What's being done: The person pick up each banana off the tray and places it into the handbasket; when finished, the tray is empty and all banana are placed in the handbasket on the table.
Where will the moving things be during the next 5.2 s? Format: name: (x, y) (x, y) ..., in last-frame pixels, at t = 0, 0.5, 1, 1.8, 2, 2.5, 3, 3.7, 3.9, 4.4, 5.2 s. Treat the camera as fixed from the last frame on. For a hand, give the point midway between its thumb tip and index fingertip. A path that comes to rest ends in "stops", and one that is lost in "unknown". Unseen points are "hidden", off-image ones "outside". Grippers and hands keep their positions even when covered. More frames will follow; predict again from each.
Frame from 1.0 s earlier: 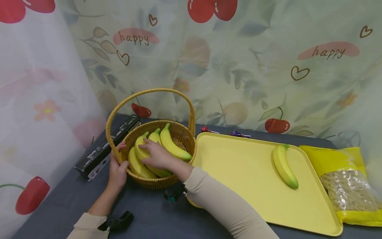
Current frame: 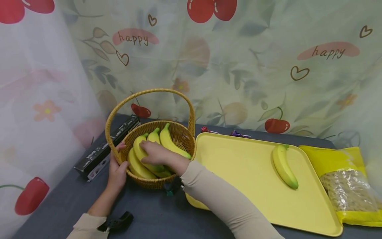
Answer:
right hand: (143, 150) (142, 150) (158, 147) (218, 148) (232, 149) (266, 150) (281, 154) (278, 158) stops

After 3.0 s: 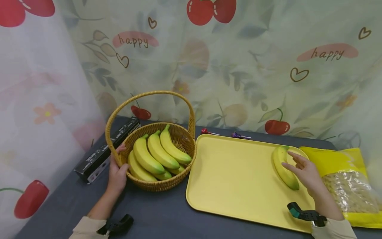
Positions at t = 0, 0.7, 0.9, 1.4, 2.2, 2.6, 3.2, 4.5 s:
yellow banana with green tip: (283, 168) (283, 168) (282, 167) (281, 166) (282, 165) (282, 166) (278, 161) (235, 155)
right hand: (282, 155) (278, 159) (277, 161) (277, 161) (276, 160) (277, 159) (274, 157) (234, 161)

